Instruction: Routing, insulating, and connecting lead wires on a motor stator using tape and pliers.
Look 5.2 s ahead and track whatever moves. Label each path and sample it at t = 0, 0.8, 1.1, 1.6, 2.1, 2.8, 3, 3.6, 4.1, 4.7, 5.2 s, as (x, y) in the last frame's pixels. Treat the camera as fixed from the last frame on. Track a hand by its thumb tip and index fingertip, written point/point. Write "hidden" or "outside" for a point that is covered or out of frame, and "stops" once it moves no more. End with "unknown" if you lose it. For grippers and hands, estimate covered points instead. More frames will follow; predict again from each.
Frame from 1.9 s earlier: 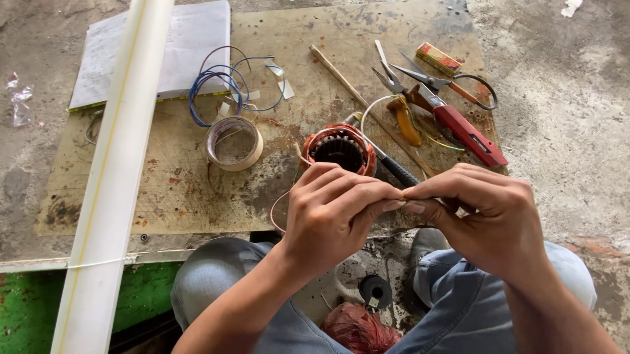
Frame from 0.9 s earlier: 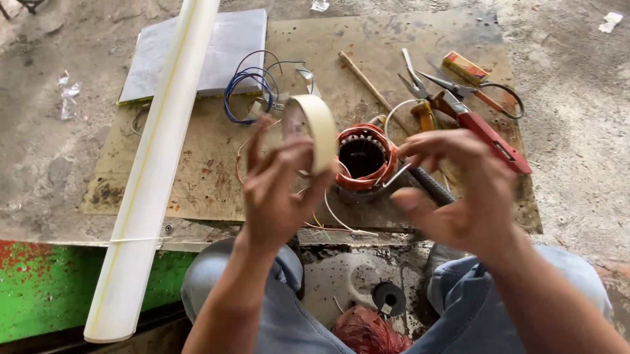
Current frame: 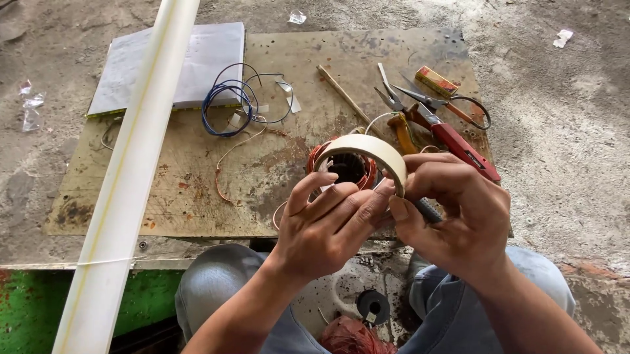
roll of masking tape: (360, 171) (339, 179) (343, 185) (346, 183) (360, 201) (321, 179) (329, 181) (344, 208) (260, 135) stops
strip of masking tape: hidden hidden hidden hidden (390, 191) (368, 212) (387, 205) (421, 285) (413, 69) (402, 82) (391, 85)
yellow-green wire: (429, 148) (429, 148) (429, 148) (429, 148) (429, 148) (429, 148) (429, 148) (429, 148) (424, 135) (419, 119) (417, 132)
left hand: (382, 205)/(391, 185) (370, 211)/(371, 191) (376, 217)/(370, 203) (367, 218)/(372, 205) (350, 237)/(354, 221) (352, 213)/(339, 195) (360, 216)/(355, 192) (319, 235)/(339, 241) (292, 130)/(288, 115) (373, 126)/(380, 117) (372, 142)/(376, 129)
right hand: (395, 204)/(414, 180) (388, 184)/(406, 169) (388, 186)/(407, 157) (382, 199)/(386, 174) (405, 178)/(406, 185) (383, 244)/(403, 218) (373, 214)/(443, 147) (438, 274)/(413, 268) (391, 123)/(405, 63) (397, 126)/(415, 85) (392, 148)/(409, 89)

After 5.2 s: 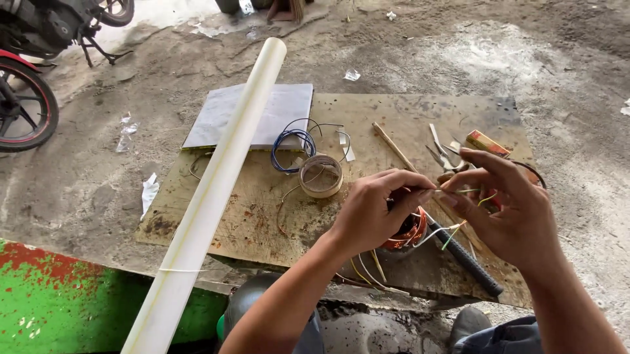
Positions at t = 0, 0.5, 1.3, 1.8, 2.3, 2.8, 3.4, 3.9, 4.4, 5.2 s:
strip of masking tape: (453, 155) (456, 155) (528, 176) outside outside outside stops
yellow-handled needle-nose pliers: (445, 167) (445, 167) (445, 167) (445, 167) (445, 167) (447, 169) (473, 135) (515, 209) (488, 229) (479, 231)
yellow-green wire: (471, 192) (472, 200) (455, 211) (461, 209) (433, 215) (429, 221) (446, 153) (444, 144) (478, 161) (492, 166)
left hand: (427, 196)/(431, 185) (433, 200)/(438, 188) (438, 201)/(440, 196) (434, 198)/(433, 193) (439, 211)/(434, 200) (430, 190)/(441, 195) (426, 195)/(434, 171) (426, 211)/(438, 181) (435, 222)/(452, 197) (433, 228)/(455, 206)
right hand: (445, 203)/(464, 154) (446, 200)/(468, 147) (532, 207)/(546, 176) outside outside (456, 188)/(470, 196) (501, 145)/(476, 161) (543, 246)/(515, 225) (508, 257)/(506, 247) (466, 247)/(469, 216)

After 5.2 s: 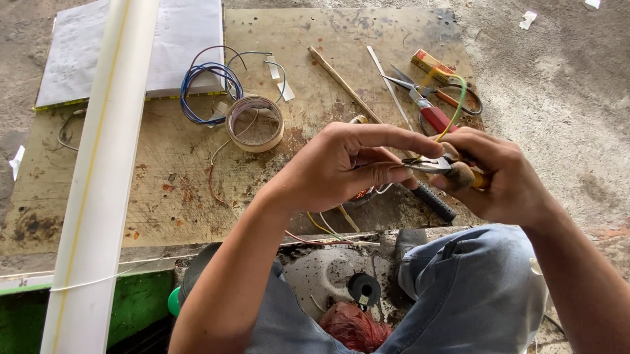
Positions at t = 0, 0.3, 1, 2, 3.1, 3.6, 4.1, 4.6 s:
yellow-handled needle-nose pliers: (451, 170) (451, 172) (452, 170) (451, 182) (445, 185) (453, 188) (445, 185) (444, 186)
yellow-green wire: (462, 92) (464, 92) (387, 71) (370, 102) (371, 116) (486, 169) (379, 169) (385, 178)
left hand: (411, 178)/(437, 149) (411, 179)/(440, 151) (395, 139)/(401, 89) (409, 157)/(409, 151) (407, 168)/(400, 158) (411, 169)/(404, 161) (414, 177)/(410, 173) (413, 179)/(407, 173)
right hand: (432, 186)/(432, 152) (427, 181)/(431, 167) (439, 194)/(421, 169) (447, 203)/(415, 165) (432, 206)/(417, 179) (445, 195)/(410, 177) (441, 196)/(411, 175) (433, 204)/(412, 178)

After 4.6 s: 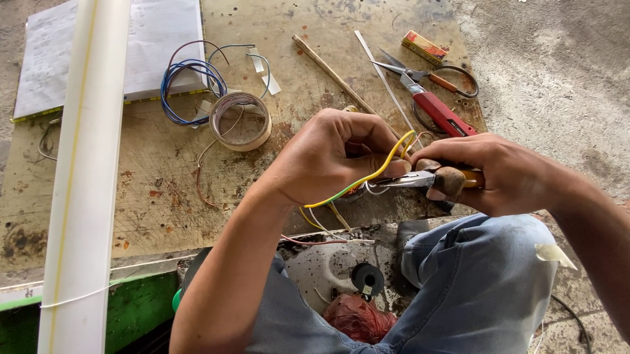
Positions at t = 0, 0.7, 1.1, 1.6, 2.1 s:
yellow-handled needle-nose pliers: (440, 179) (437, 178) (439, 180) (474, 148) (426, 97)
yellow-green wire: (378, 172) (391, 180) (440, 154) (296, 145) (290, 31)
left hand: (408, 172)/(401, 166) (403, 170)/(397, 163) (405, 162)/(399, 158) (378, 119)/(382, 111) (342, 93)/(339, 93)
right hand: (431, 196)/(408, 169) (426, 197)/(407, 166) (437, 195)/(401, 173) (485, 177)/(440, 138) (405, 120)/(404, 82)

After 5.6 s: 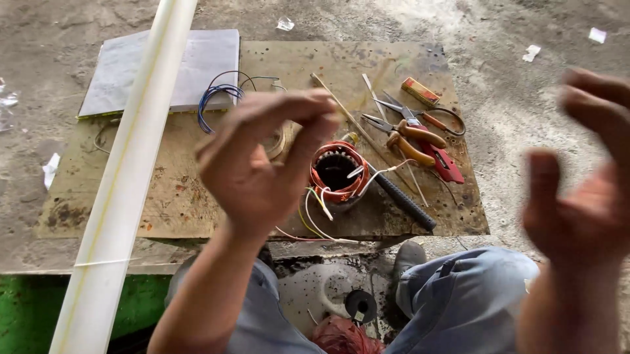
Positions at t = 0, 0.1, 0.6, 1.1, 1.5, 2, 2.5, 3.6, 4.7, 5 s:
red utility knife: (440, 157) (440, 157) (440, 157) (440, 157) (440, 157) (440, 157) (440, 157) (437, 142) (427, 153) (418, 154)
yellow-green wire: hidden (414, 116) (360, 114) stops
short white insulating sleeve: (355, 172) (355, 172) (351, 163) (374, 156) (421, 125) (402, 198) (393, 184) stops
left hand: (329, 116)/(319, 116) (345, 139)/(332, 130) (352, 175)/(353, 159) (373, 163)/(374, 149) (372, 162)/(375, 154) (369, 143)/(372, 134) (375, 145)/(377, 136) (372, 146)/(377, 134) (402, 157)/(402, 147) (402, 152)/(401, 147)

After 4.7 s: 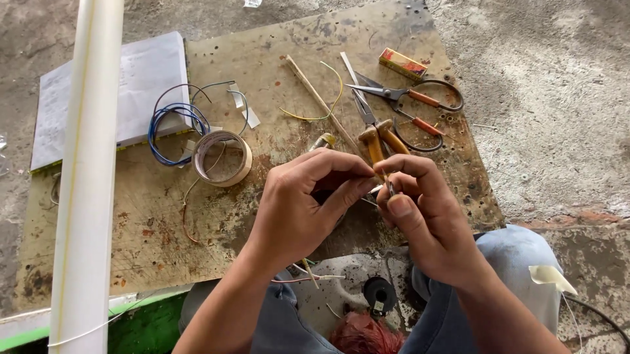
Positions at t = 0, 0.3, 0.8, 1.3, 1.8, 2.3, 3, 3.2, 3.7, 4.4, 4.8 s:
red utility knife: (393, 195) (382, 186) (379, 188) (398, 203) (378, 199) (392, 200) (377, 203) (363, 195) (375, 208) (380, 209) (391, 195)
right hand: (396, 199)/(380, 165) (389, 200)/(382, 175) (392, 200)/(382, 178) (420, 183)/(395, 166) (399, 190)/(377, 181) (411, 180)/(390, 174) (411, 186)/(390, 167) (390, 199)/(385, 181) (413, 180)/(386, 178) (413, 176)/(387, 176) (391, 181)/(393, 192)

